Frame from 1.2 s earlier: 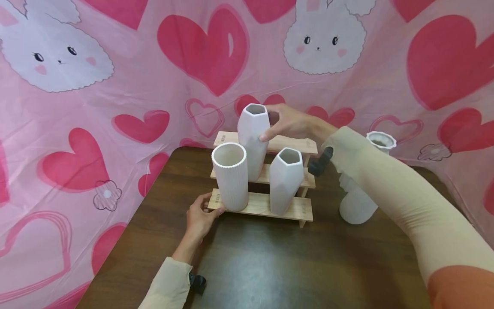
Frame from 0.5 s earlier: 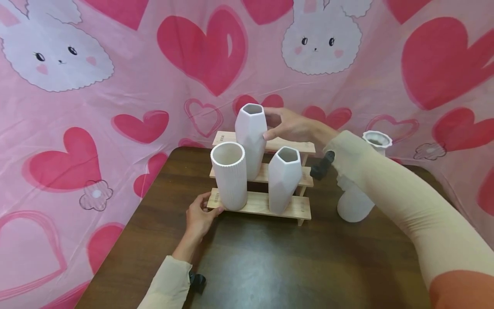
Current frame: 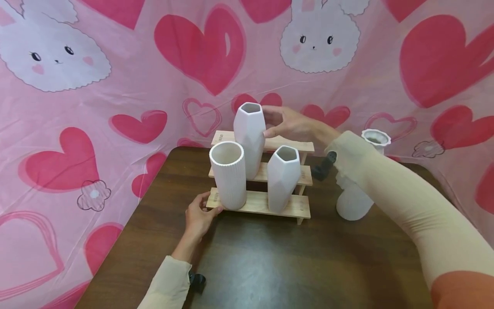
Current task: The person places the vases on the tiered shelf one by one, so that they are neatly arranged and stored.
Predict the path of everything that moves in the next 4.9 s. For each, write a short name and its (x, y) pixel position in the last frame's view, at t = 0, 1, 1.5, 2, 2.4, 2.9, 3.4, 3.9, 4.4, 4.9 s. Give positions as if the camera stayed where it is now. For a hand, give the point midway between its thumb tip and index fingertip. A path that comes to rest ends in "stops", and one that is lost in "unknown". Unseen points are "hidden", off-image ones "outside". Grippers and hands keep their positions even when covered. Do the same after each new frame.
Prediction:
tapered round-mouthed white vase: (355, 199) (355, 199) (355, 199) (355, 199) (355, 199) (375, 191) (373, 191) (377, 186) (378, 177) (366, 159)
right hand: (256, 121) (318, 111) (348, 117) (378, 127) (389, 146) (374, 171) (371, 174) (377, 167) (375, 154) (360, 134)

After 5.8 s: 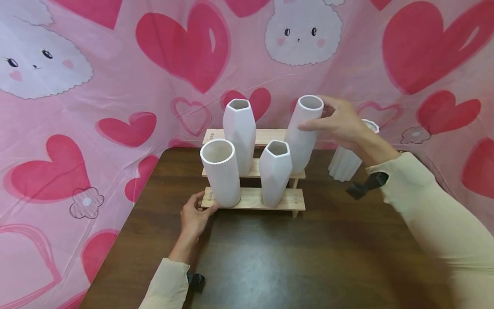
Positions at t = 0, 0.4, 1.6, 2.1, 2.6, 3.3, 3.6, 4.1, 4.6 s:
tapered round-mouthed white vase: (302, 135) (293, 136) (288, 134) stops
right hand: (302, 113) (291, 116) (286, 115) (311, 117) (341, 119) (379, 117) (372, 128) (356, 134) (358, 134)

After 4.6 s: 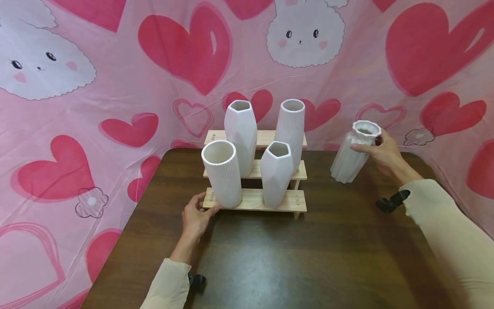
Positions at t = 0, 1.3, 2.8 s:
fluted white vase with scalloped rim: (354, 153) (362, 115) (294, 93)
right hand: (360, 136) (371, 90) (295, 73)

